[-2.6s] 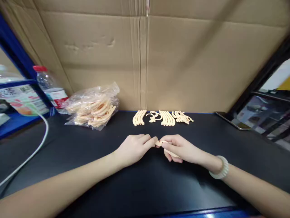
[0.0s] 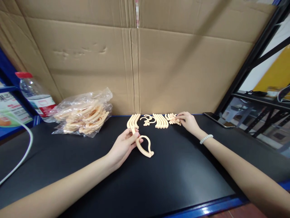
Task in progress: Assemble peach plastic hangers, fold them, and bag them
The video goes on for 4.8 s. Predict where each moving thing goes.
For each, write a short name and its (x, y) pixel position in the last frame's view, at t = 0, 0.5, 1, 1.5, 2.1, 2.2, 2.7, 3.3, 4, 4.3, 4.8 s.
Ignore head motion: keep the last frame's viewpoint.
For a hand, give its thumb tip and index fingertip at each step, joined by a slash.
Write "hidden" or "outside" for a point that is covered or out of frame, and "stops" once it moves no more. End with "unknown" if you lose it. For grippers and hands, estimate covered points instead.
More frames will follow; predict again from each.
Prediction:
peach plastic hanger arm: (138, 144) (138, 144) (140, 145) (144, 138) (138, 137) (130, 144) (130, 143) (132, 141) (124, 121) (126, 122) (129, 122)
peach plastic hanger hook: (149, 142) (149, 142) (149, 139) (165, 133) (169, 133) (168, 135) (165, 136) (161, 137) (163, 133) (162, 133) (158, 126)
left hand: (141, 132)/(139, 130) (142, 133)/(139, 132) (143, 134)/(141, 133) (148, 149)/(145, 126) (151, 152)/(160, 144) (153, 151)/(158, 148) (154, 154)/(151, 155) (150, 155)/(150, 161) (128, 135)/(138, 135) (124, 130)/(128, 130) (125, 132)/(131, 128)
right hand: (181, 119)/(174, 120) (168, 128)/(159, 124) (153, 153)/(150, 152) (154, 151)/(156, 151) (155, 147)/(161, 150) (153, 153)/(160, 153) (154, 161)/(155, 154) (153, 166)/(156, 159) (156, 146)/(157, 145) (156, 147)/(157, 145) (158, 135)/(155, 134)

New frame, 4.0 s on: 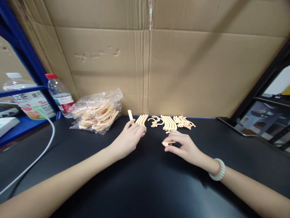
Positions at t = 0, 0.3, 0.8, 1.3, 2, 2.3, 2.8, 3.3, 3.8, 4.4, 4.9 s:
peach plastic hanger hook: (171, 136) (170, 136) (166, 128) (155, 116) (158, 120) stops
left hand: (135, 135)/(145, 136) (132, 129)/(136, 129) (133, 131)/(138, 128) (132, 132)/(137, 128) (134, 133)/(138, 129) (134, 132)/(138, 128) (135, 132)/(138, 128) (135, 132)/(139, 129) (135, 132)/(139, 129) (135, 132)/(138, 129) (134, 132)/(137, 126)
right hand: (164, 148)/(164, 147) (163, 149)/(164, 148) (166, 137)/(162, 136) (152, 120)/(152, 121) (181, 121)/(178, 121) (186, 122)/(183, 120) (181, 127)/(179, 119) (181, 127)/(178, 121) (181, 128)/(178, 120) (184, 123)/(180, 120) (181, 125)/(178, 122)

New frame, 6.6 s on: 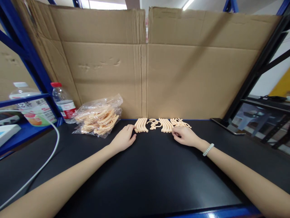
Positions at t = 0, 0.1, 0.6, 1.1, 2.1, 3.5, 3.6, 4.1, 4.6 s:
right hand: (176, 135)/(177, 138) (176, 135)/(177, 138) (176, 136)/(176, 138) (176, 135)/(176, 138) (176, 135)/(176, 138) (176, 135)/(176, 138) (176, 135)/(176, 138) (166, 127)/(164, 129) (152, 125)/(150, 125)

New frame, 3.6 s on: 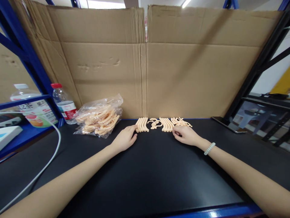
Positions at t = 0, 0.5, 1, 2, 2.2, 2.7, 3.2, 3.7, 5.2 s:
peach plastic hanger arm: (137, 124) (137, 124) (137, 124) (128, 135) (128, 133) (147, 141) (144, 138) (145, 139) (146, 145)
peach plastic hanger hook: (157, 122) (157, 122) (153, 123) (163, 133) (164, 129) (164, 133) (164, 133) (163, 134) (161, 132)
left hand: (135, 134)/(138, 128) (135, 135)/(138, 130) (135, 135)/(139, 131) (127, 137)/(128, 135) (128, 135)/(128, 136) (152, 140)/(149, 140) (153, 140)/(146, 138) (151, 139)/(148, 140) (157, 146)/(152, 147)
right hand: (177, 134)/(177, 137) (167, 126)/(164, 128) (153, 125)/(150, 124) (172, 120)/(168, 125) (173, 121)/(170, 124) (163, 133)/(164, 132) (161, 135)/(162, 135) (161, 134)/(162, 138) (157, 139)/(160, 141)

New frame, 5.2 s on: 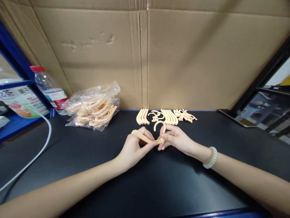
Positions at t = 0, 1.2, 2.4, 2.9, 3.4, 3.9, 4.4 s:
peach plastic hanger arm: (146, 139) (141, 128) (140, 126) (140, 126) (140, 126) stops
peach plastic hanger hook: (164, 125) (159, 124) (156, 121) stops
peach plastic hanger arm: (164, 117) (164, 117) (169, 115) (167, 125) (159, 132) (156, 138) (160, 125)
left hand: (158, 142)/(152, 143) (158, 138)/(152, 135) (155, 135)/(150, 132) (158, 138)/(153, 134) (157, 137)/(152, 133) stops
right hand: (159, 134)/(162, 136) (165, 125)/(162, 125) (175, 111)/(170, 111) (167, 124)/(168, 123) (169, 133)/(171, 122) (159, 145)/(154, 146) (163, 132)/(160, 132)

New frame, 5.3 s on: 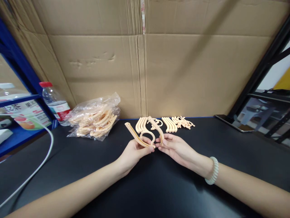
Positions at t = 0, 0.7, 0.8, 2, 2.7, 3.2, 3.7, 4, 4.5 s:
peach plastic hanger arm: (138, 139) (137, 140) (138, 140) (138, 137) (139, 136) (135, 136) (140, 135) (140, 138) (141, 148)
peach plastic hanger hook: (151, 134) (149, 139) (149, 140) (152, 133) (157, 132) (152, 128) (162, 126) (164, 128) (163, 135)
peach plastic hanger arm: (159, 130) (164, 136) (163, 135) (157, 131) (162, 131) (165, 139) (171, 139) (173, 141) (175, 146)
left hand: (156, 149)/(152, 146) (156, 151)/(153, 148) (156, 152)/(154, 149) (156, 149)/(152, 145) (157, 145)/(154, 144) (150, 140)/(147, 140) (139, 135)/(139, 131) (139, 137)/(138, 132) (139, 148)/(137, 146)
right hand: (161, 140)/(161, 139) (157, 145)/(157, 142) (157, 146)/(157, 144) (153, 148)/(157, 145) (153, 148)/(156, 142) (164, 136)/(165, 135) (173, 140)/(173, 138) (176, 143)/(176, 141) (181, 146)/(180, 144)

